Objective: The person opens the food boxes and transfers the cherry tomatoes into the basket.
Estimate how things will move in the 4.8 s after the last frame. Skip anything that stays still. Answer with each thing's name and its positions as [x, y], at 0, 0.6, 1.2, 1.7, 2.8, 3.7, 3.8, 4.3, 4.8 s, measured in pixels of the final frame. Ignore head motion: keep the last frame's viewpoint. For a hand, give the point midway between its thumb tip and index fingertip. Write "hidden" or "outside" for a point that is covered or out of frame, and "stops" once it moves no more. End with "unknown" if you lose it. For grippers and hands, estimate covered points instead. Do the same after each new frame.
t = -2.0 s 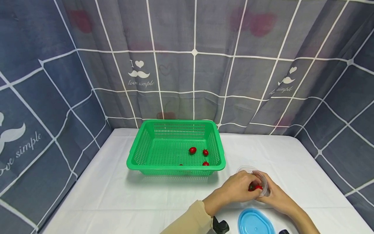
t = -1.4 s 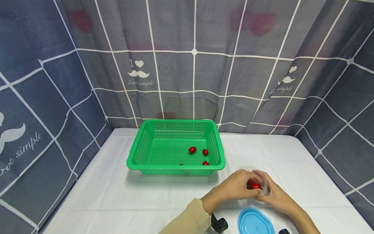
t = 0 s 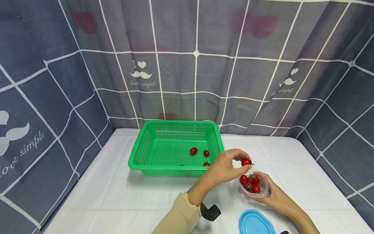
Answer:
red cherry tomato: [247, 162] [231, 148] [212, 136] [192, 129] [169, 132] [174, 162] stops
left hand: [250, 165] [234, 150] [214, 137] [193, 129] [166, 125] [190, 128] [193, 128] [211, 134] [236, 150]

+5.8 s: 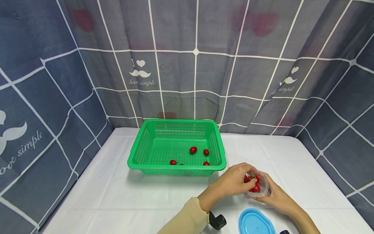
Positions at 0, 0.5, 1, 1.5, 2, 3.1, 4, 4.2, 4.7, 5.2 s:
red cherry tomato: [245, 179] hidden hidden hidden hidden hidden hidden [252, 187] [251, 185] [252, 176]
left hand: [256, 178] [256, 183] [255, 185] [256, 189] [259, 188] [256, 189] [259, 192] [259, 194] [259, 191] [257, 180]

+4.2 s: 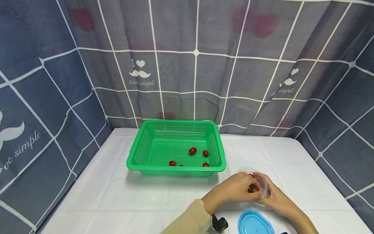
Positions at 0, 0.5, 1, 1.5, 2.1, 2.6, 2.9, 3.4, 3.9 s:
red cherry tomato: [252, 189] [250, 187] [251, 178] [250, 169] [234, 155] [222, 146] [215, 143] [200, 136] [195, 134]
left hand: [259, 195] [259, 193] [257, 181] [252, 171] [237, 157] [223, 148] [216, 143] [200, 136] [195, 135]

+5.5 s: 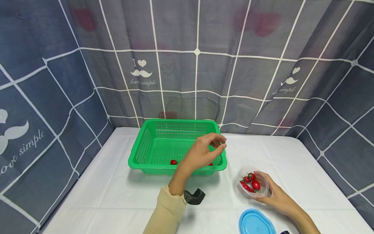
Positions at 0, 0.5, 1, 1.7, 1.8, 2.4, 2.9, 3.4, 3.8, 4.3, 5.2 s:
red cherry tomato: hidden hidden hidden [252, 188] [252, 188] [251, 186] [252, 175] [241, 160] [233, 151] [220, 143] [200, 135]
left hand: [225, 146] [246, 163] [257, 185] [258, 193] [258, 193] [258, 192] [254, 176] [244, 162] [235, 153] [220, 144] [199, 134]

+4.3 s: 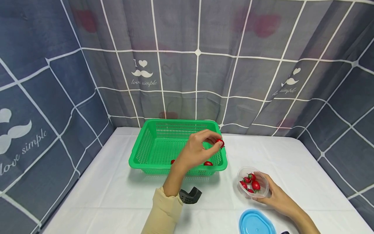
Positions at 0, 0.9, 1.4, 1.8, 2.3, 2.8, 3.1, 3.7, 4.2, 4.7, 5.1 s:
red cherry tomato: [220, 144] [201, 135] [198, 134] [197, 133] [197, 134] [200, 162] stops
left hand: [221, 144] [200, 134] [196, 133] [195, 132] [196, 133] [198, 133] [203, 136] [220, 143] [231, 151] [243, 161] [251, 171]

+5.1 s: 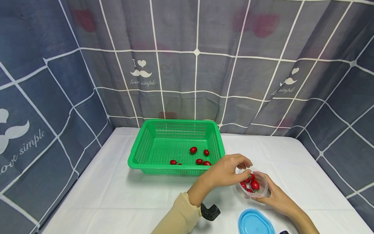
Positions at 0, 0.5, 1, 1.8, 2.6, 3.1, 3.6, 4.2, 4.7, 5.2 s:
red cherry tomato with green stem: hidden hidden hidden hidden hidden [253, 186] [256, 183] [256, 176] [250, 167] [242, 159]
left hand: [250, 170] [255, 182] [253, 189] [253, 193] [257, 193] [259, 192] [259, 186] [261, 179] [254, 169] [246, 161]

